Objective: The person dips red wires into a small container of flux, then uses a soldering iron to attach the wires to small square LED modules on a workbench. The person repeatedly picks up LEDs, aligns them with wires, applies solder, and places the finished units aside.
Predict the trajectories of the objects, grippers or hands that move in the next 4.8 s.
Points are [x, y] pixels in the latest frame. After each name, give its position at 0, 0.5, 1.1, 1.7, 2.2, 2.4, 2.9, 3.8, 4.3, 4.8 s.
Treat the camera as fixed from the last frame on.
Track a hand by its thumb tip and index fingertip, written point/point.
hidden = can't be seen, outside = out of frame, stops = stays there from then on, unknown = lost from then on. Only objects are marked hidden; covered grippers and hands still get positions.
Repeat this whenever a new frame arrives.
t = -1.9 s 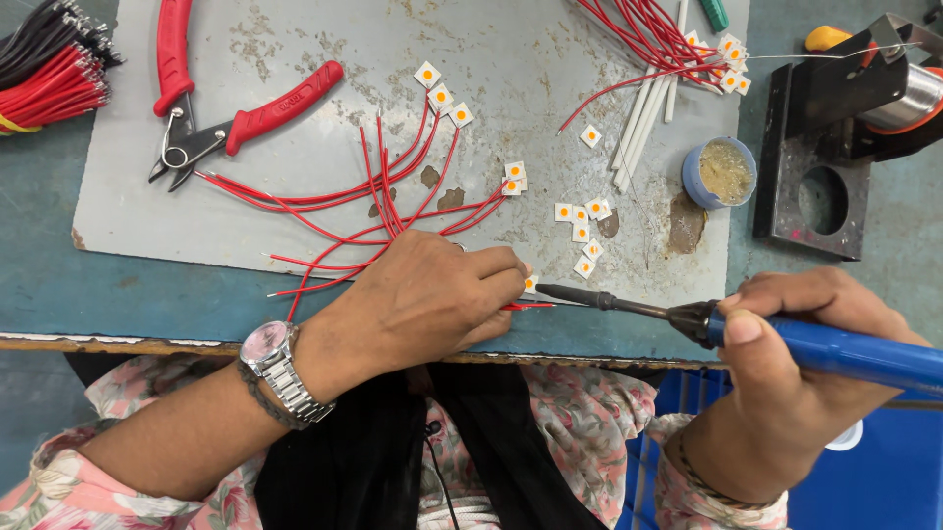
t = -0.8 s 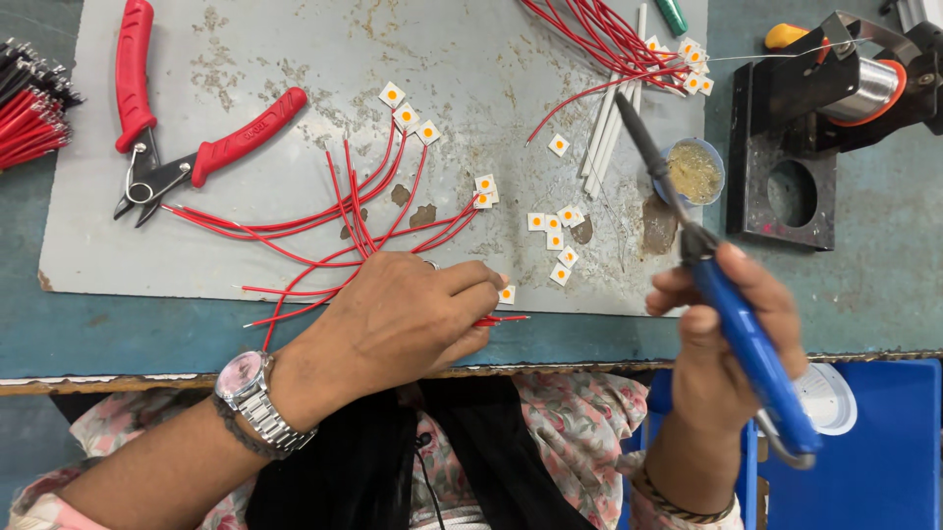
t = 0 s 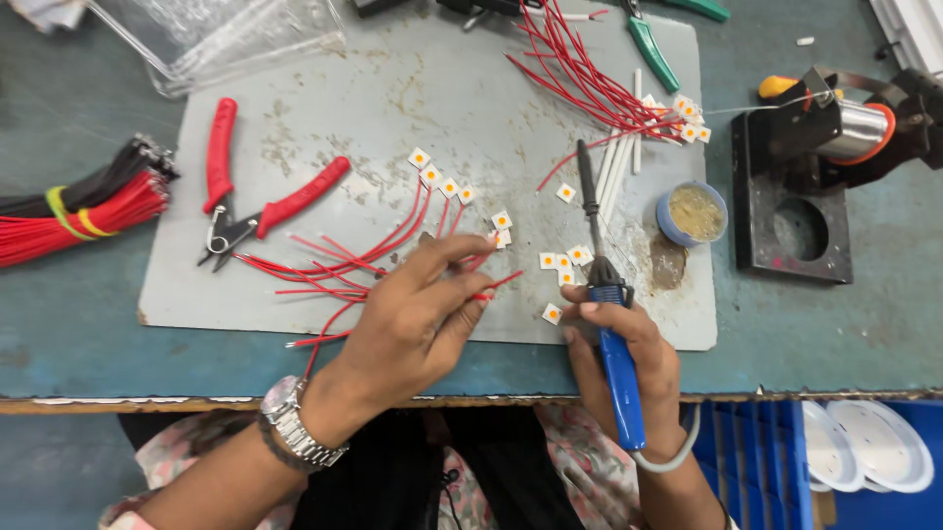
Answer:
blue soldering iron: [609, 302] [582, 303] [578, 310] [745, 425] [708, 399] [704, 397] [714, 395] [796, 368] [860, 348] [850, 322]
white square LED module: [553, 314] [536, 322] [520, 331] stops
small bunch of red wires: [483, 291] [474, 337] [472, 378] [477, 380] [482, 380] [483, 380] [485, 378] [481, 369] [460, 383] [463, 385]
left hand: [483, 303]/[489, 281] [495, 340]/[499, 327] [492, 358]/[489, 341] [488, 356]/[483, 346] [489, 357]/[486, 347] [489, 357]/[488, 346] [494, 350]/[490, 343] [499, 356]/[486, 346] [491, 357]/[479, 352] [492, 357]/[477, 353]
right hand: [569, 329]/[591, 304] [545, 331]/[567, 303] [540, 344]/[568, 310] [757, 417]/[814, 393] [667, 386]/[681, 375] [661, 378]/[673, 364] [673, 376]/[688, 362] [823, 361]/[812, 357] [841, 325]/[827, 328] [817, 302]/[805, 300]

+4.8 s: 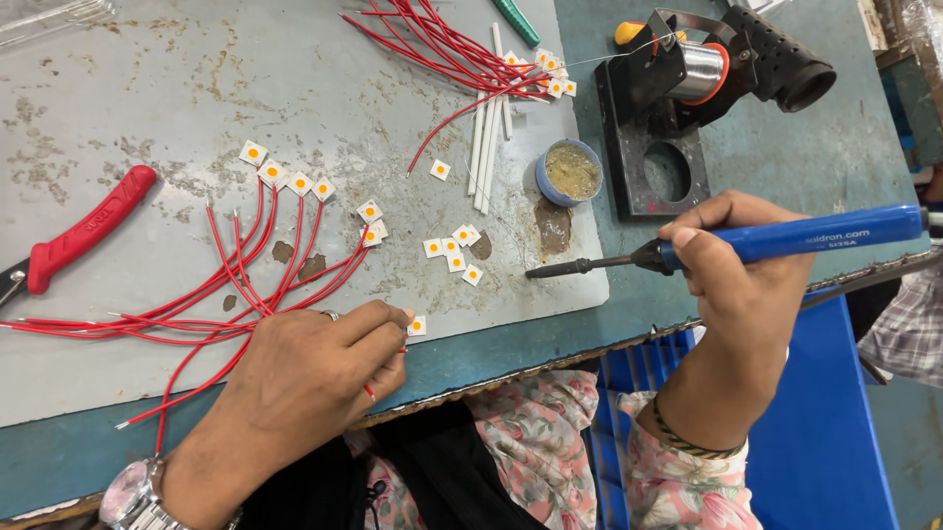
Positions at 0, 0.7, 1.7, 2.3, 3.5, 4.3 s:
blue soldering iron: [715, 247] [722, 263] [715, 262] [523, 252] [464, 273] [645, 313]
white square LED module: [417, 324] [374, 232] [350, 198] stops
white square LED module: [473, 274] [473, 274] [473, 274] [473, 274] [422, 313] [426, 313]
small bunch of red wires: [370, 389] [349, 283] [375, 330] [380, 336] [404, 354] [405, 345]
left hand: [397, 351]/[379, 351] [355, 287]/[358, 265] [388, 339]/[383, 319] [391, 340]/[385, 324] [411, 363]/[397, 332] [412, 358]/[399, 332]
right hand: [687, 234]/[678, 234] [720, 247]/[705, 250] [722, 248]/[707, 247] [505, 281]/[514, 255] [437, 317]/[452, 287] [669, 298]/[688, 278]

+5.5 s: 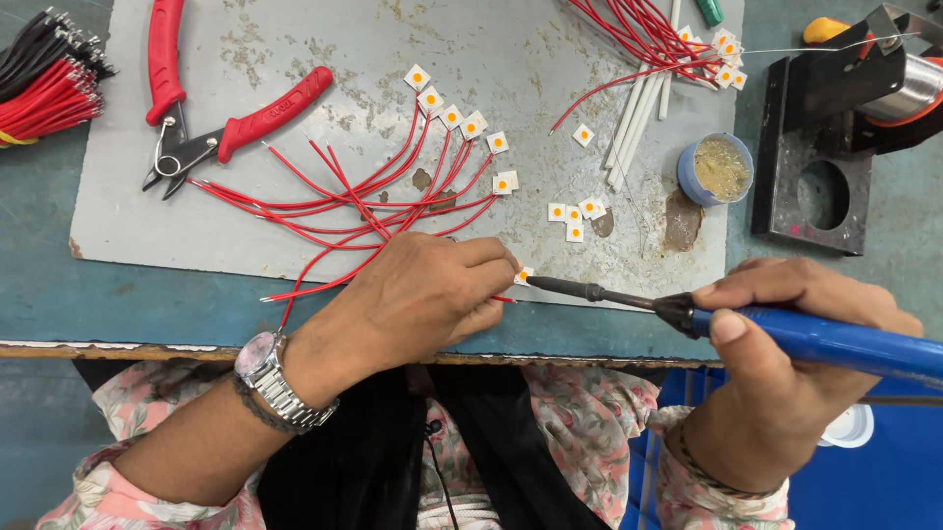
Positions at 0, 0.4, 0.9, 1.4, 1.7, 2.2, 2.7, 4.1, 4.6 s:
blue soldering iron: [737, 324] [729, 324] [727, 327] [748, 324] [792, 236] [606, 170] [591, 229] [574, 238] [757, 320]
white square LED module: [523, 275] [523, 275] [523, 275] [524, 276] [523, 275] [521, 248] [499, 186] [485, 161] [485, 161]
white square LED module: [557, 212] [557, 212] [557, 212] [557, 212] [557, 212] [557, 212] [538, 259] [518, 275] [524, 273]
small bunch of red wires: [498, 297] [500, 298] [502, 297] [500, 298] [497, 297] [466, 280] [471, 208] hidden hidden
left hand: [501, 311]/[494, 286] [501, 309]/[495, 284] [500, 305]/[490, 288] [500, 309]/[490, 288] [499, 308]/[488, 287] [494, 274]/[488, 256] [472, 211]/[478, 187] [495, 301]/[489, 281] [496, 301]/[487, 284]
right hand: [718, 317]/[736, 301] [691, 316]/[701, 299] [676, 323]/[689, 284] [717, 323]/[729, 294] [759, 234]/[766, 207] [592, 216]/[594, 180] [542, 271]/[576, 243] [530, 281]/[562, 250] [774, 339]/[818, 304]

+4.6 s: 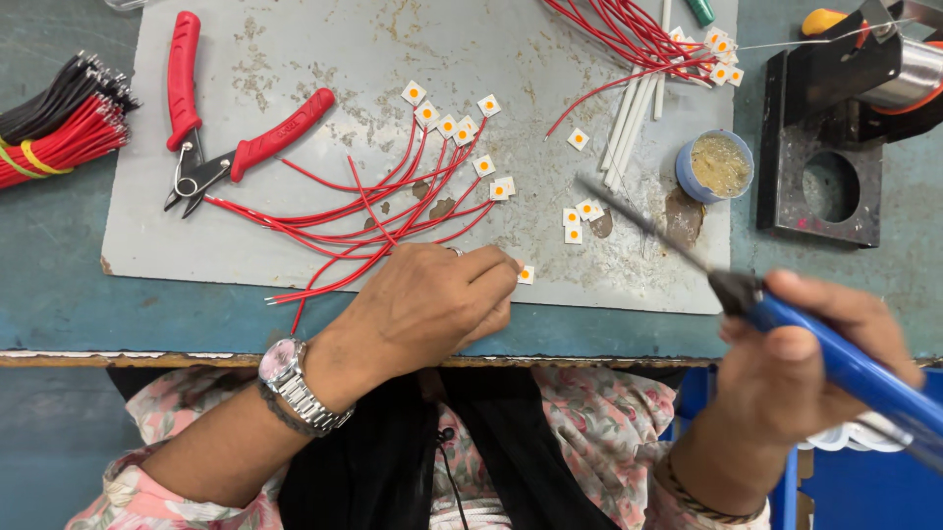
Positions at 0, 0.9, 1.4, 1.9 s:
blue soldering iron: [766, 312] [732, 325] [733, 319] [873, 295]
right hand: [784, 331]/[829, 293] [668, 310]/[711, 301] [670, 310]/[682, 290] [893, 288]/[892, 289]

